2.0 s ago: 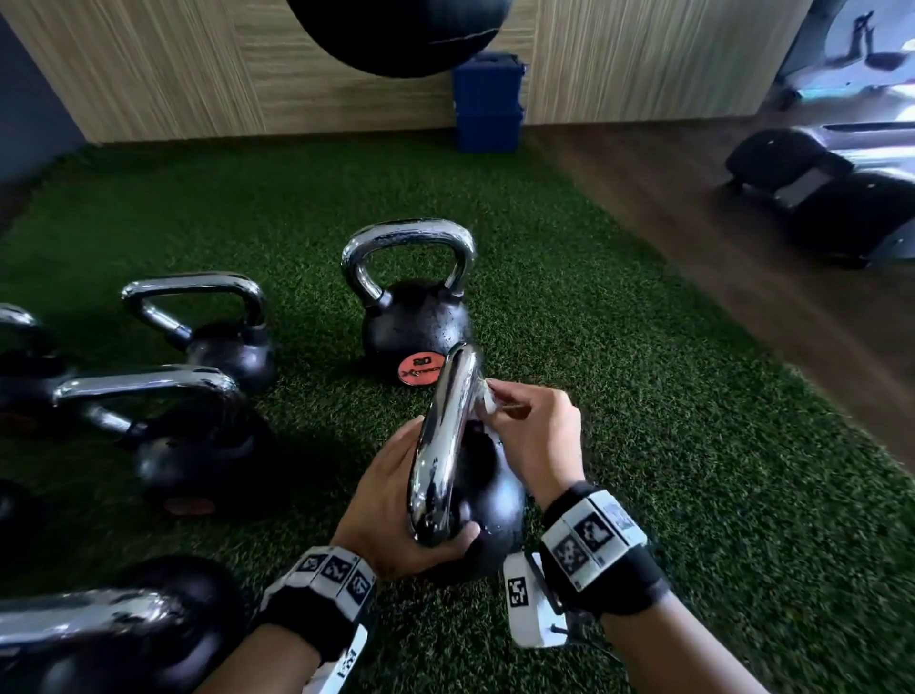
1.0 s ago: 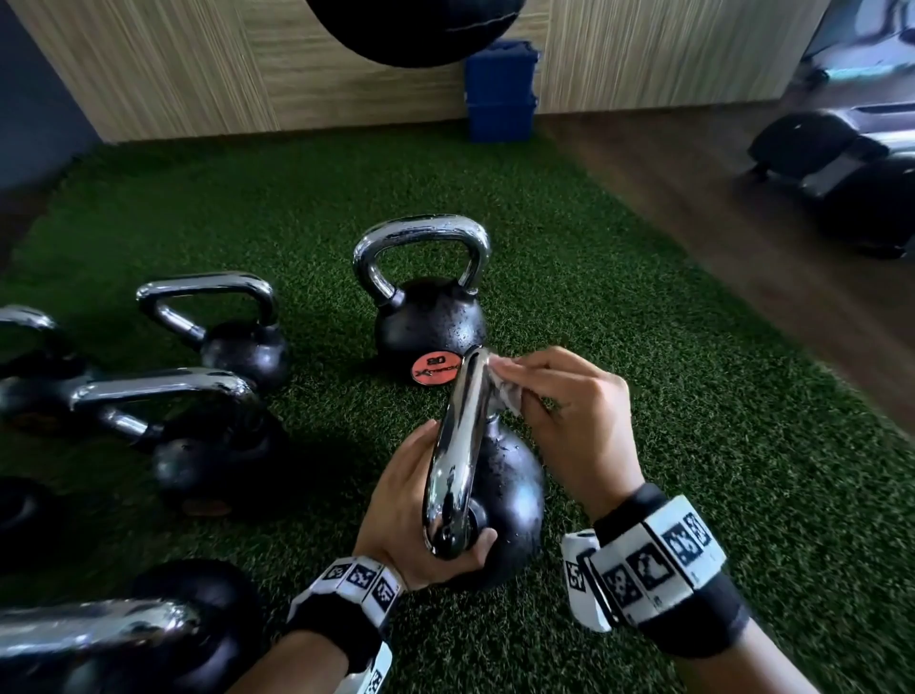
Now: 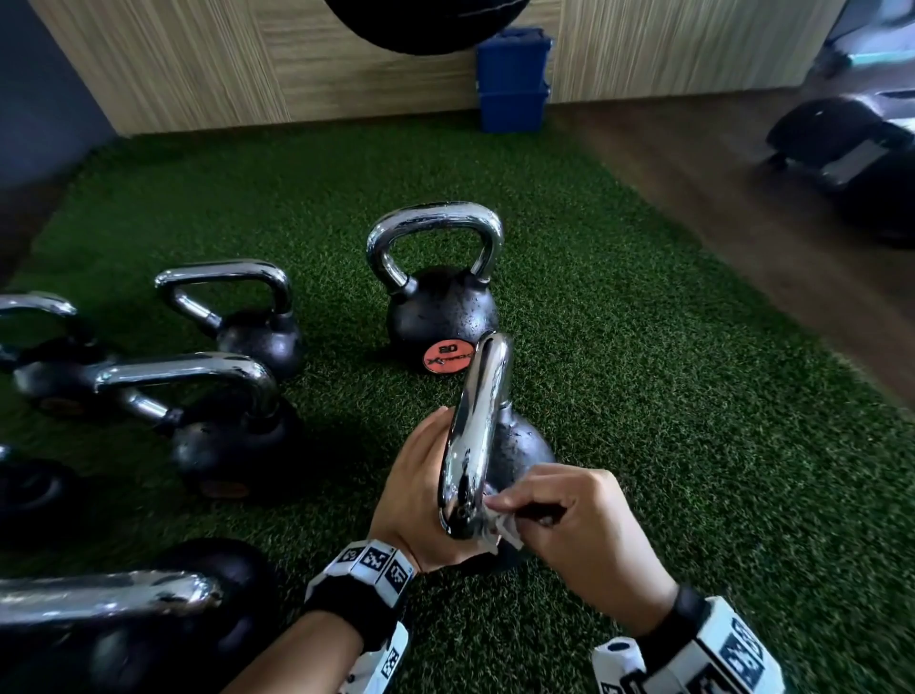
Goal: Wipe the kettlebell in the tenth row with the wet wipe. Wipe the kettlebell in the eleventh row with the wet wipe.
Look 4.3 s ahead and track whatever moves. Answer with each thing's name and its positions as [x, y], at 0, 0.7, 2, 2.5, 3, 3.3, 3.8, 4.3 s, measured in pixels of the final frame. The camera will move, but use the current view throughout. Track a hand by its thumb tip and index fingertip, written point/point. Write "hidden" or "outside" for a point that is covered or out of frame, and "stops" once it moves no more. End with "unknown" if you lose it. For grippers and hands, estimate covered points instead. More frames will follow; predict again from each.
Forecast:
black kettlebell with chrome handle: [490, 452] [488, 459] [488, 457] [491, 457] [495, 476] [507, 472] [499, 466] [495, 472]
white wet wipe: [499, 527] hidden [472, 360] [467, 389] [523, 360] [533, 364] [570, 396] [574, 334]
left hand: [507, 529]/[470, 412] [508, 516]/[478, 417] [509, 521]/[470, 418] [512, 524]/[462, 413] [496, 484]/[508, 364] [478, 495]/[510, 342] [422, 457]/[510, 347] [424, 346]/[432, 309]
right hand: [499, 518]/[489, 511] [475, 481]/[473, 490] [505, 384]/[508, 370] [491, 398]/[504, 397] [486, 364]/[467, 354] [516, 367]/[497, 359] [551, 404]/[548, 395] [557, 347]/[535, 342]

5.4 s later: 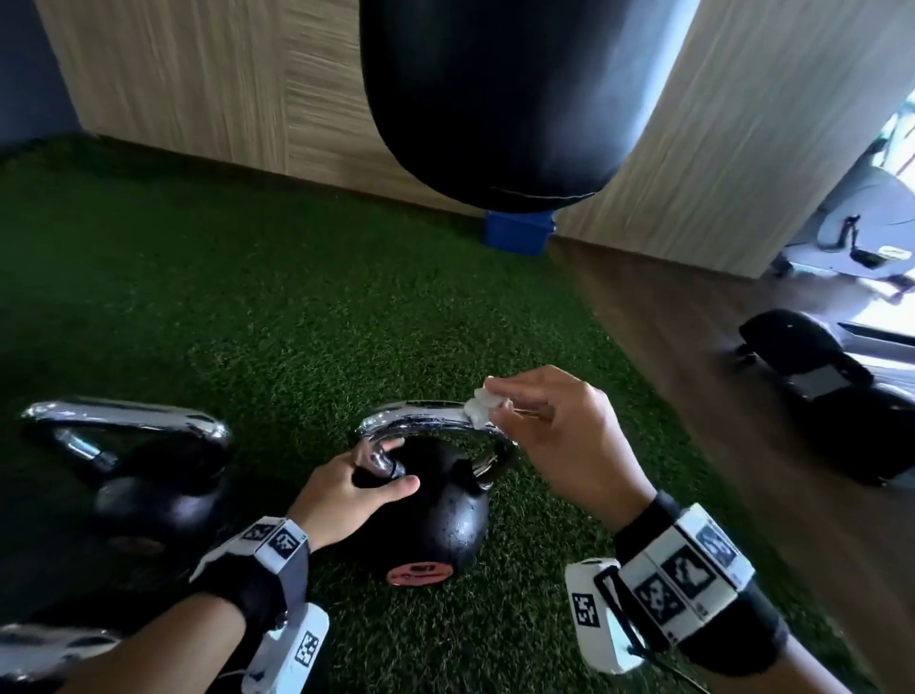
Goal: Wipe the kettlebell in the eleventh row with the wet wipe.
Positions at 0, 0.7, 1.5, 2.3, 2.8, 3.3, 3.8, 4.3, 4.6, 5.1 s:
black kettlebell with chrome handle: [429, 494] [427, 488] [435, 491] [453, 495] [436, 493] stops
white wet wipe: [483, 408] [483, 403] [517, 461] [464, 462] [450, 398] [430, 416] [365, 425] [363, 481] [386, 454] [421, 413]
left hand: [415, 484]/[401, 463] [413, 481]/[401, 448] [412, 473]/[393, 443] [451, 433]/[470, 429] [447, 389]/[450, 367] [427, 420]/[426, 394] [356, 422]/[354, 407] [353, 475]/[361, 464] [377, 467]/[371, 475] [421, 419]/[403, 446]
right hand: [493, 411]/[484, 381] [486, 410]/[476, 394] [513, 463]/[512, 447] [472, 458]/[479, 438] [472, 476]/[496, 436] [457, 473]/[469, 472] [458, 476]/[467, 477] [457, 476]/[468, 477] [454, 481]/[470, 478] [454, 551]/[452, 543]

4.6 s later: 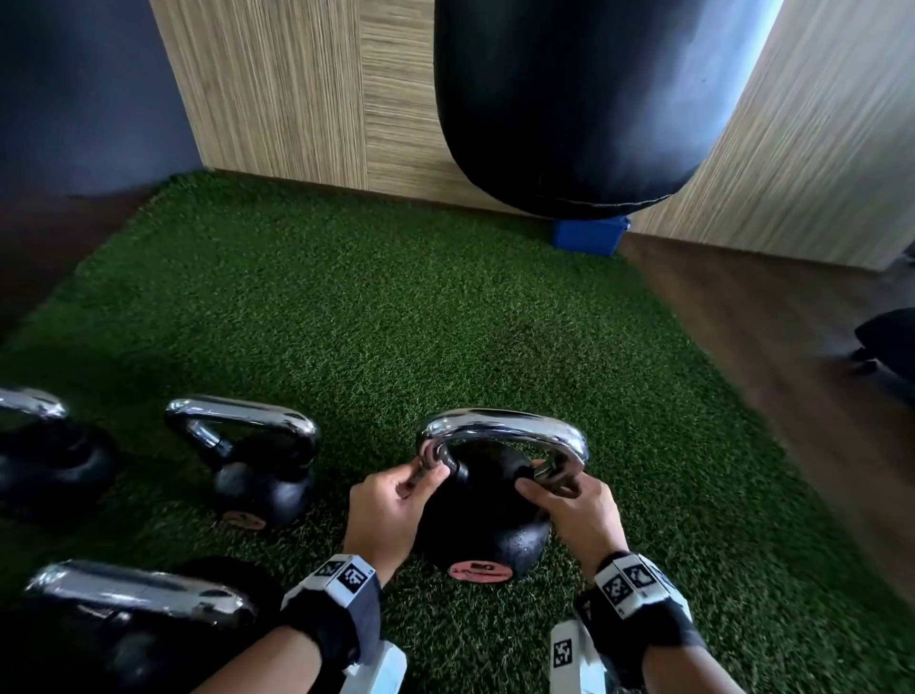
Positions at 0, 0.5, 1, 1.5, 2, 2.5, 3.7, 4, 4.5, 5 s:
white wet wipe: [451, 455] [484, 417] [483, 418] [493, 398] [492, 463] [481, 518] [507, 416] [533, 442] [518, 438] [525, 397]
left hand: [443, 467]/[438, 474] [484, 423]/[467, 448] [486, 407]/[489, 428] [490, 401]/[495, 383] [493, 465]/[492, 451] [480, 531]/[481, 508] [464, 457]/[474, 388] [534, 558]/[485, 448] [511, 543]/[481, 438] [506, 559]/[484, 439]
right hand: [515, 485]/[531, 483] [515, 552]/[512, 544] [476, 492]/[502, 452] [479, 496]/[502, 452] [481, 494]/[500, 450] [480, 496]/[503, 452] [520, 421]/[518, 408] [531, 432]/[532, 434] [510, 438]/[506, 434] [528, 407]/[525, 392]

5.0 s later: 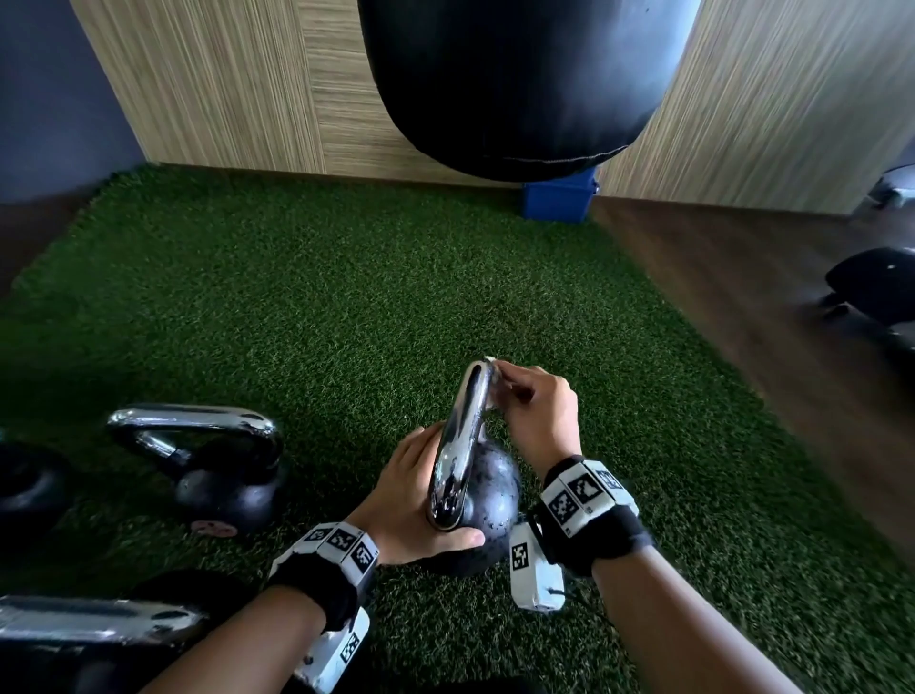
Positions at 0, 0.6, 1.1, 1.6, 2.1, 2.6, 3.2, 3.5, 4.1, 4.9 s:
white wet wipe: [493, 372] [475, 432] [470, 487] [470, 513] [421, 502] [431, 436] [466, 407] [473, 392] [495, 400] [527, 412]
left hand: [485, 540]/[455, 420] [485, 541]/[455, 418] [488, 536]/[467, 424] [489, 537]/[473, 430] [486, 542]/[457, 429] [485, 536]/[465, 460] [484, 539]/[453, 426] [484, 543]/[452, 426] [484, 555]/[462, 420] [419, 455]/[470, 367]
right hand: [497, 382]/[492, 367] [484, 445]/[474, 424] [465, 514]/[475, 486] [465, 504]/[464, 492] [463, 489]/[454, 502] [465, 459]/[439, 445] [469, 416]/[481, 403] [478, 399]/[495, 392] [471, 413]/[482, 416] [528, 410]/[514, 398]

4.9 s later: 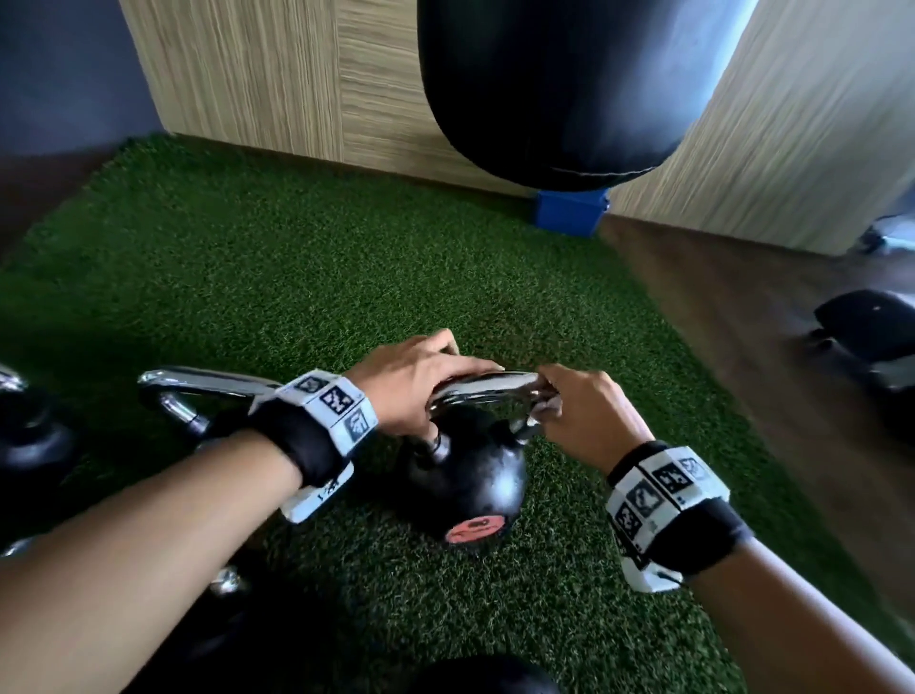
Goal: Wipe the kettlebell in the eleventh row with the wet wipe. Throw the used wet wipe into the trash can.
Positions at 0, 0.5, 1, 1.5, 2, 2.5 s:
black kettlebell with chrome handle: [472, 461] [476, 455] [552, 400] [552, 400] hidden hidden
white wet wipe: [545, 408] [544, 427] hidden hidden hidden hidden
left hand: [441, 440]/[496, 361] [439, 412]/[461, 370] unknown

